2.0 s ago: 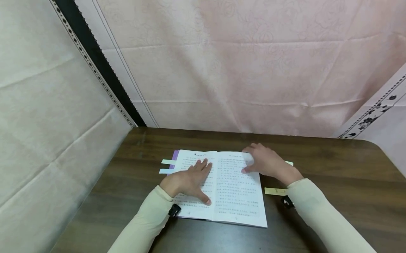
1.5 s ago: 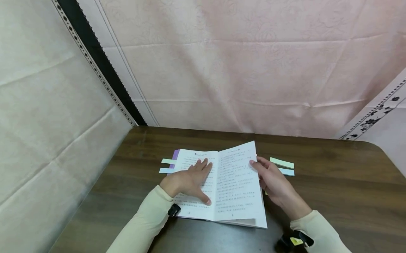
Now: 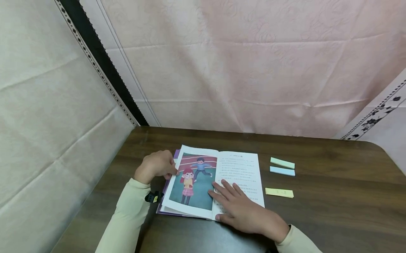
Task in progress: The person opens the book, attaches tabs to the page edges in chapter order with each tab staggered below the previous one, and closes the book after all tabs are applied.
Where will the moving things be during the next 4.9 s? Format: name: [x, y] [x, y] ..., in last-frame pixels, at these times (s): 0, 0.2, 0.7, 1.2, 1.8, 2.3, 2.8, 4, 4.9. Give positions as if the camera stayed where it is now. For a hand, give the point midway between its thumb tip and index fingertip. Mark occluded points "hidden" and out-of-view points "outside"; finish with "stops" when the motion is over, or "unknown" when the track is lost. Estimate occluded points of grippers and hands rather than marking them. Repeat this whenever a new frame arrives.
left hand: [175, 174] [174, 177] [208, 182] [212, 184] [212, 184] [212, 185] [212, 185] [213, 186] [191, 165]
right hand: [210, 203] [210, 205] [212, 203] [211, 203] [215, 199] [236, 169] [240, 165] unknown

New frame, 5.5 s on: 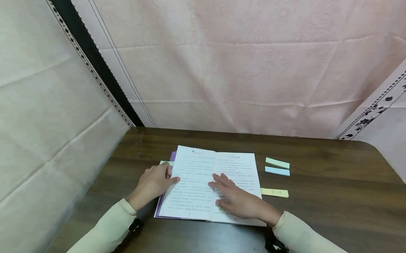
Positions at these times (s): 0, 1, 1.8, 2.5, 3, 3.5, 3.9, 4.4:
left hand: [174, 179] [207, 187] stops
right hand: [212, 193] [213, 192] [238, 164] [238, 164] [238, 164] [237, 165] [242, 152] [246, 166]

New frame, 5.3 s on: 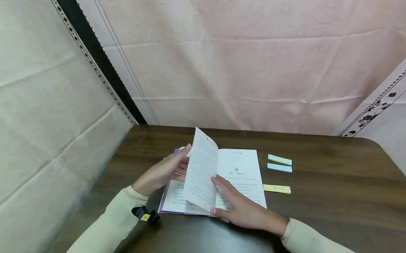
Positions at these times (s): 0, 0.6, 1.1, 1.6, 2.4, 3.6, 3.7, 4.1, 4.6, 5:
yellow sticky tab pad: [277, 188] [277, 188] [277, 188] [277, 188] [272, 187] [249, 186] [244, 187] [238, 190] stops
left hand: [193, 157] [176, 174] [190, 171] [207, 184] [208, 184] [211, 186] [211, 186] [212, 188] [224, 196] [225, 198]
right hand: [209, 193] [213, 194] [215, 195] [215, 195] [260, 187] [248, 188] [243, 189] [237, 192] stops

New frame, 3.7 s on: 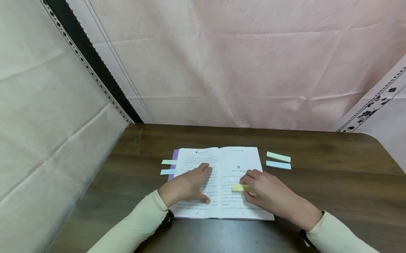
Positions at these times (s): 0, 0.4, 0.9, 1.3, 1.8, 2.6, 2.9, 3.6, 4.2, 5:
yellow sticky tab pad: [244, 188] [238, 191] [239, 191] [239, 191] [235, 191] [242, 192] [243, 192] [242, 191] [242, 191] [236, 193]
yellow sticky tab with writing: hidden hidden hidden hidden hidden [266, 189] [272, 186] [269, 186] [273, 186] [282, 191]
left hand: [210, 186] [211, 188] [223, 196] [224, 198] [224, 196] [230, 192] stops
right hand: [243, 189] [236, 191] [236, 193] [239, 192] [234, 192] [260, 184] [265, 184] [264, 186] [266, 181] [238, 193]

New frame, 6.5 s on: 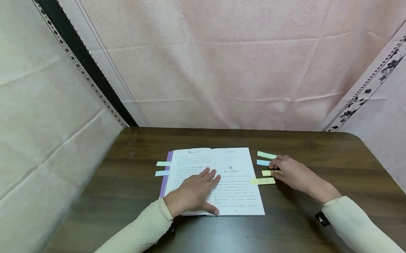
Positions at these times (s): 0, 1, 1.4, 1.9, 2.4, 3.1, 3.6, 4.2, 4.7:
purple paperback book: [211, 181] [211, 181] [211, 181] [211, 181] [211, 181] [222, 182] [230, 176] [233, 181] [231, 183]
left hand: [218, 196] [211, 193] [179, 175] [155, 182] [159, 182] [204, 176] [236, 188] [239, 203] [230, 204]
right hand: [269, 173] [240, 161] [239, 161] [240, 162] [240, 161] [240, 162] [246, 167] [253, 195] [253, 204]

